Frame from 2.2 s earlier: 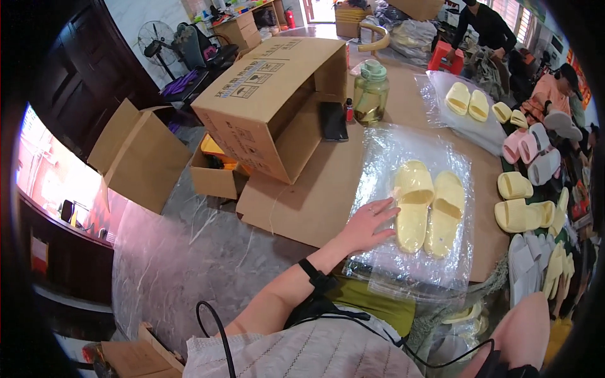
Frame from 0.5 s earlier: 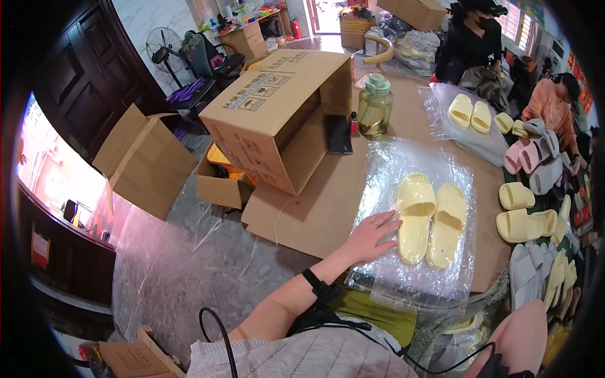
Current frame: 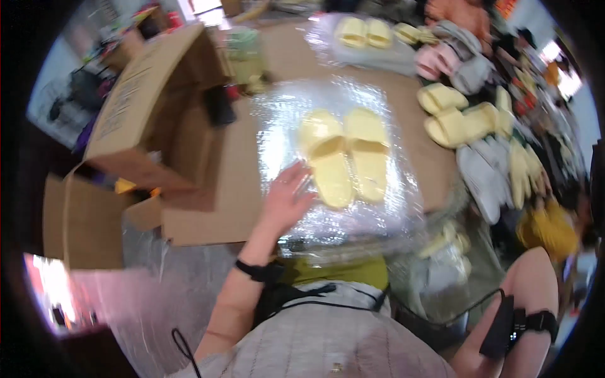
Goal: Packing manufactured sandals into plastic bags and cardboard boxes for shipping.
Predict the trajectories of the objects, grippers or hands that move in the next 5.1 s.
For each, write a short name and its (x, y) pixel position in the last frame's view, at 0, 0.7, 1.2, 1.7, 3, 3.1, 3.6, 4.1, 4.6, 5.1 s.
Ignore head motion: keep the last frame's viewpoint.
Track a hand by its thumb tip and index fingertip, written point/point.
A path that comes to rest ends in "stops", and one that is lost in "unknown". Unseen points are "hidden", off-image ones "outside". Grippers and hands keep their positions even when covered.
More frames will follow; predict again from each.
bagged pair of yellow sandals: (345, 156) (345, 156) (342, 156) (341, 148) (344, 152) (347, 157) (350, 164) (352, 163) (358, 172) (473, 221)
left hand: (312, 196)/(310, 171) (308, 195)/(307, 169) (313, 198)/(308, 174) (316, 198)/(311, 170) (316, 196)/(303, 167) (315, 197)/(303, 167) (315, 197)/(303, 169) (316, 196)/(304, 168) (316, 199)/(305, 172) (304, 199)/(296, 167)

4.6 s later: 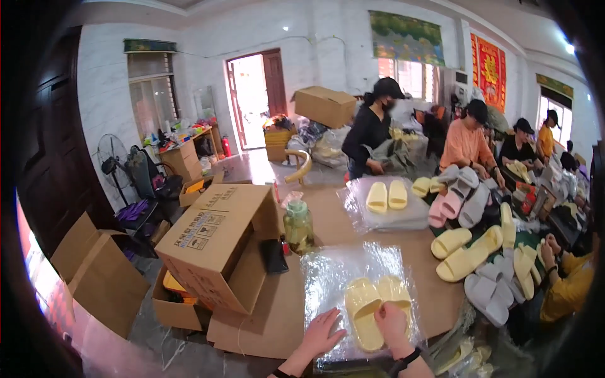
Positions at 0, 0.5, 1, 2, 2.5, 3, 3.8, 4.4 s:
bagged pair of yellow sandals: (378, 310) (481, 323) (478, 368) hidden hidden (478, 345) stops
pair of gray sandals: (489, 295) (489, 295) (489, 295) (480, 294) (448, 312) (367, 326) (428, 310) (428, 310)
left hand: (344, 331)/(337, 312) (334, 332)/(330, 308) (330, 333)/(325, 309) (342, 331)/(335, 314) (345, 330)/(339, 314) (337, 328)/(339, 317) (339, 333)/(347, 320) (354, 350)/(358, 333)
right hand: (377, 309)/(383, 312) (490, 328)/(489, 330) (460, 356)/(470, 359) (487, 291)/(489, 289) (458, 315)/(462, 315) (373, 326)/(379, 321) (432, 306)/(438, 308) (431, 307)/(438, 308)

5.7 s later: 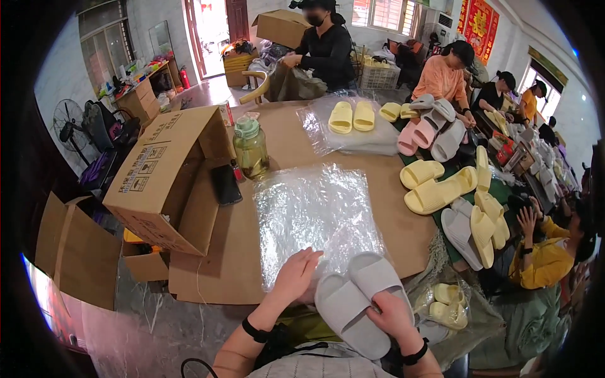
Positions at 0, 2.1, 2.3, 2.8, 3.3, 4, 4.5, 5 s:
pair of gray sandals: (363, 302) (334, 239) (336, 242) (336, 242) (336, 242) (326, 231) (336, 232) (441, 276)
clear plastic bag: (317, 230) (322, 230) (323, 232) (320, 238) (319, 237) (318, 228) (326, 230) (448, 272)
left hand: (314, 260)/(319, 252) (317, 282)/(314, 251) (318, 285)/(313, 251) (316, 286)/(313, 252) (316, 285)/(312, 252) (317, 281)/(313, 250) (314, 281)/(306, 248) (307, 276)/(299, 250)
right hand: (367, 309)/(374, 303) (338, 282)/(347, 256) (369, 307)/(374, 282) (357, 296)/(367, 295) (350, 307)/(349, 295) (323, 229)/(334, 225) (336, 226)/(345, 227) (438, 282)/(441, 284)

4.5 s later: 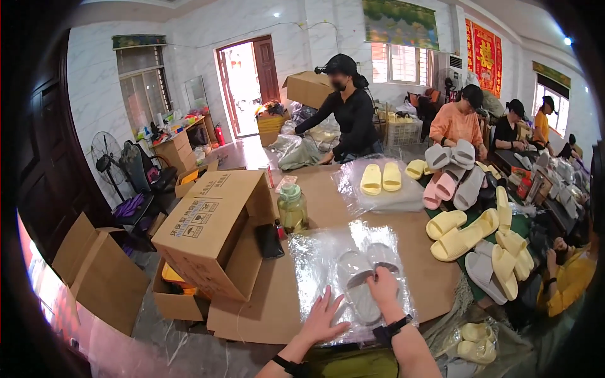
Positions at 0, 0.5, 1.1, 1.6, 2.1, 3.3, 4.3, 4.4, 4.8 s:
pair of gray sandals: (370, 281) (464, 310) (463, 348) (473, 351) (461, 342) stops
clear plastic bag: (361, 279) (469, 305) (464, 347) (473, 350) (461, 342) stops
pair of yellow sandals: (507, 268) (507, 268) (507, 268) (507, 268) (508, 267) (411, 270) (382, 308) (397, 303) (427, 302)
left hand: (349, 324)/(343, 296) (342, 321)/(336, 297) (341, 322)/(336, 298) (350, 322)/(347, 300) (343, 321)/(338, 301) (346, 320)/(339, 301) (344, 324)/(345, 310) stops
right hand: (369, 277)/(377, 277) (464, 318)/(467, 320) (456, 331)/(459, 329) (457, 333)/(462, 325) (501, 284)/(508, 281) (411, 281)/(416, 274) (382, 309)/(392, 311) (396, 301)/(405, 305) (430, 300)/(437, 308)

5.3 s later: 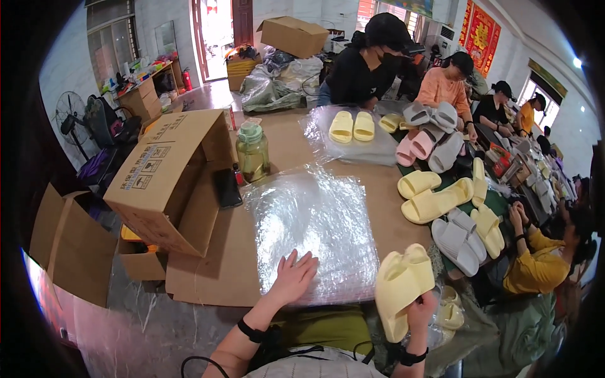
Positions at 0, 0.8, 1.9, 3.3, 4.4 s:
pair of yellow sandals: (405, 288) (347, 278) (333, 234) (406, 275) (444, 310)
clear plastic bag: (310, 233) (317, 237) (319, 238) (401, 277) (440, 313)
left hand: (313, 272)/(315, 260) (338, 291)/(349, 272) (309, 282)/(297, 248) (301, 282)/(288, 251) (304, 282)/(290, 250)
right hand: (411, 293)/(413, 285) (347, 282)/(354, 281) (383, 325)/(373, 322) (405, 291)/(408, 288) (446, 309)/(447, 311)

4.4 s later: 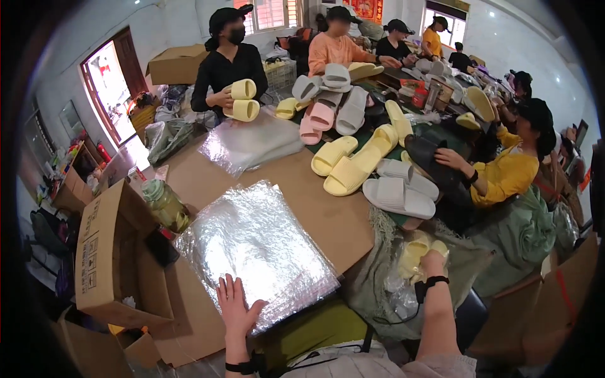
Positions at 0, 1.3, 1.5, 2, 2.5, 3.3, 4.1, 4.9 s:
pair of gray sandals: (401, 190) (373, 236) (367, 244) (342, 271) (300, 306) (258, 267) (264, 273) (264, 252)
clear plastic bag: (257, 253) (257, 253) (254, 259) (246, 258) (244, 258) (248, 261) stops
left hand: (262, 302)/(235, 280) (267, 311)/(259, 285) (265, 300)/(256, 282) (267, 297)/(263, 284) (256, 289)/(257, 274) (281, 309)/(288, 291) (272, 313)/(279, 296) (277, 325)/(285, 308)
right hand: (424, 254)/(427, 255) (377, 237)/(384, 235) (375, 243)/(378, 239) (355, 271)/(357, 258) (322, 307)/(321, 293) (266, 271)/(275, 268) (271, 272)/(283, 270) (266, 248)/(277, 242)

